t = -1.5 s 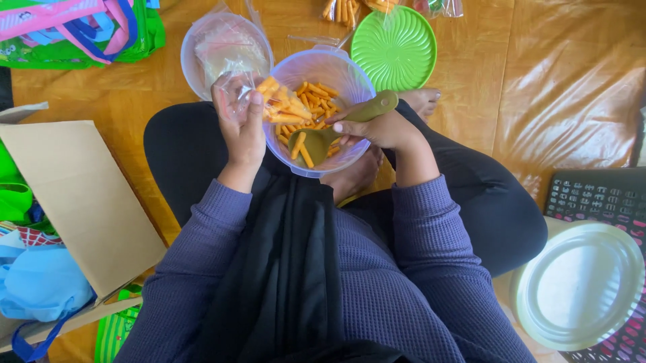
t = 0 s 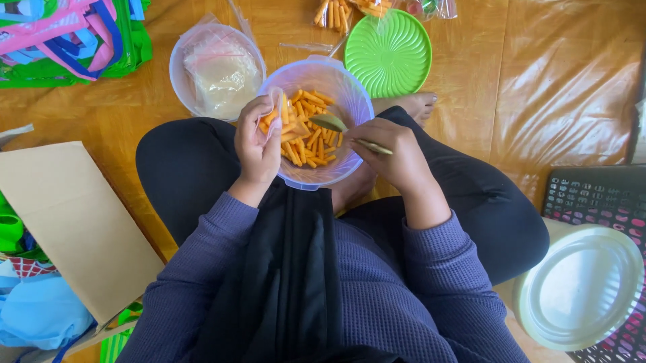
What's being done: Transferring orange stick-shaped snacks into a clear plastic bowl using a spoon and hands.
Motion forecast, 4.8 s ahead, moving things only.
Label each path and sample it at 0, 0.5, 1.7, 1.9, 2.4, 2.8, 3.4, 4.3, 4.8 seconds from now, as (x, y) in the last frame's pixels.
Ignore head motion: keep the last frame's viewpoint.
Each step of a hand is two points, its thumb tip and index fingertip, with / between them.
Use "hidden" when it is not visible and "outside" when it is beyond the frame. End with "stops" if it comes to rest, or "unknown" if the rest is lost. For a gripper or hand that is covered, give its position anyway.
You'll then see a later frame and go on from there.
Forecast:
olive green plastic spoon: (350, 135) (328, 160) (340, 145) (342, 139) (347, 139) (375, 124) (372, 136) (321, 154) (325, 132)
small clear plastic bag of orange snack sticks: (283, 117) (284, 122) (292, 124) (292, 124) (291, 123) (294, 124) (304, 126) (301, 126) (295, 120)
left hand: (280, 119)/(272, 107) (292, 128)/(280, 112) (303, 130)/(290, 111) (302, 130)/(290, 111) (302, 130)/(288, 109) (305, 133)/(290, 114) (303, 141)/(297, 119) (313, 135)/(298, 118) (307, 129)/(293, 112)
right hand: (349, 139)/(346, 136) (319, 164)/(320, 159) (334, 134)/(338, 134) (343, 121)/(344, 128) (365, 101)/(355, 120) (425, 87)/(396, 107) (432, 88)/(400, 117) (316, 160)/(315, 157) (311, 137)/(316, 133)

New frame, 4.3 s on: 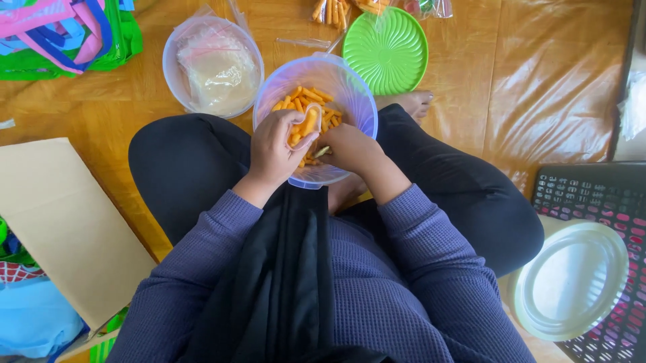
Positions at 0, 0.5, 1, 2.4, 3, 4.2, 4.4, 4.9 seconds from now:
olive green plastic spoon: (322, 152) (327, 130) (353, 123) (385, 98) (389, 121) (329, 140) (331, 135) (348, 123)
small clear plastic bag of orange snack sticks: (305, 124) (299, 118) (295, 111) (299, 125) (302, 127) (290, 118) stops
left hand: (316, 134)/(302, 116) (310, 127)/(297, 110) (304, 125)/(287, 108) (313, 133)/(292, 112) (315, 135)/(296, 114) (305, 125)/(282, 119) stops
right hand: (317, 159)/(315, 155) (314, 135)/(318, 131) (365, 87)/(360, 103) (425, 65)/(402, 81) (394, 100)/(396, 105) (328, 147)/(329, 143) (319, 148)/(323, 142) (363, 94)/(363, 107)

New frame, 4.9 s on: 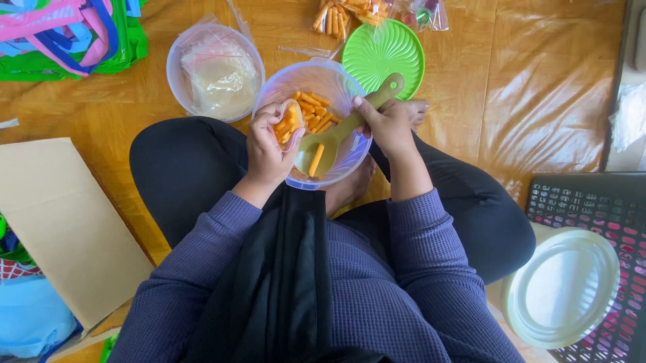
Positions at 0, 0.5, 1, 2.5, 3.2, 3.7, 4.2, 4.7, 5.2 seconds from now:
olive green plastic spoon: (345, 128) (378, 112) (382, 116) (339, 135) (341, 135) (383, 112) (378, 115) (331, 141) (328, 146)
small clear plastic bag of orange snack sticks: (289, 121) (288, 127) (290, 128) (274, 117) (280, 119) (290, 129) stops
left hand: (304, 129)/(278, 118) (308, 132)/(277, 122) (309, 135)/(274, 121) (282, 122)/(263, 105) (290, 124)/(272, 107) (312, 135)/(280, 115) (313, 136)/(283, 114) stops
right hand: (359, 101)/(359, 113) (412, 95)/(394, 103) (377, 125)/(384, 118) (360, 88)/(343, 113) (359, 91)/(346, 115) (443, 91)/(402, 100) (375, 128)/(383, 118) (318, 143)/(327, 140) (321, 151)/(327, 147)

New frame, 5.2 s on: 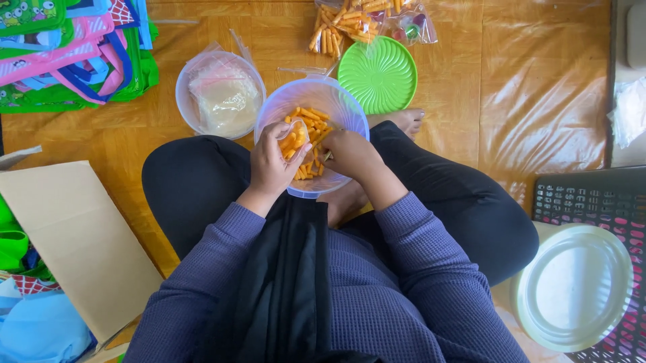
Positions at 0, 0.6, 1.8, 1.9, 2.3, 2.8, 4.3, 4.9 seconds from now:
olive green plastic spoon: (328, 156) (333, 152) (358, 124) (353, 134) (349, 140) (355, 125) (367, 123) (348, 140)
left hand: (311, 146)/(287, 126) (306, 145)/(284, 126) (306, 146)/(281, 125) (307, 145)/(281, 123) (307, 145)/(281, 125) (307, 145)/(282, 126) (299, 140)/(276, 120) (308, 147)/(279, 125)
right hand: (322, 160)/(327, 157) (336, 121)/(337, 137) (402, 100)/(382, 116) (381, 121)/(370, 132) (364, 151)/(362, 143) (362, 117)/(365, 121) (422, 79)/(397, 103) (370, 146)/(366, 136)

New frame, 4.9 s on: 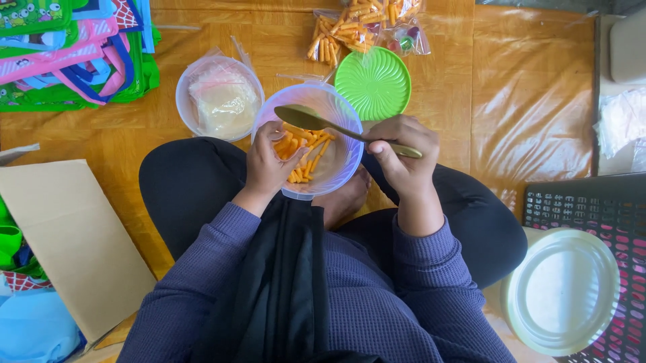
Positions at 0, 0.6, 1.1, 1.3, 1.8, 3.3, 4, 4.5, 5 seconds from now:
olive green plastic spoon: (344, 131) (371, 118) (317, 186) stops
small clear plastic bag of orange snack sticks: (289, 144) (289, 142) (295, 145) (295, 151) (301, 149) (307, 148) (304, 153) stops
left hand: (305, 148)/(278, 125) (307, 150)/(276, 124) (313, 154)/(287, 128) (311, 154)/(287, 126) (305, 157)/(282, 114) (318, 166)/(306, 128) (319, 168)/(305, 132) (310, 151)/(304, 136) (309, 145)/(307, 137)
right hand: (365, 142)/(361, 134) (392, 113)/(386, 114) (312, 167)/(308, 114) (304, 158)/(292, 138) (319, 141)/(319, 132) (354, 120)/(351, 110) (326, 147)/(323, 144) (323, 150)/(315, 135) (320, 145)/(322, 139)

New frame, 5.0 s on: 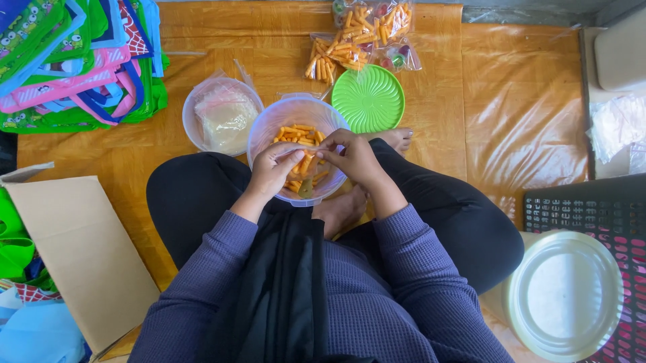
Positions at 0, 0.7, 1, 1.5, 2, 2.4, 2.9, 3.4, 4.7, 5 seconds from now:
olive green plastic spoon: (309, 183) (309, 183) (309, 183) (309, 183) (309, 183) (309, 183) (309, 183) (309, 183) (304, 162) (298, 162)
small clear plastic bag of orange snack sticks: (303, 165) (304, 166) (305, 166) (307, 166) (308, 165) (308, 166) (308, 167) (307, 170) (292, 28) (265, 17)
left hand: (307, 153)/(305, 146) (307, 154)/(311, 149) (305, 153)/(309, 146) (308, 157)/(306, 148) (303, 154)/(305, 150) (305, 155)/(308, 152) (306, 157)/(308, 153) (306, 159)/(306, 158) (313, 175)/(311, 167) (313, 175)/(308, 166)
right hand: (318, 154)/(319, 148) (317, 155)/(318, 150) (315, 157)/(313, 150) (315, 155)/(317, 148) (317, 156)/(316, 149) (312, 159)/(312, 152) (312, 158)/(311, 152) (312, 160)/(312, 155) (324, 140)/(324, 131) (324, 140)/(323, 131)

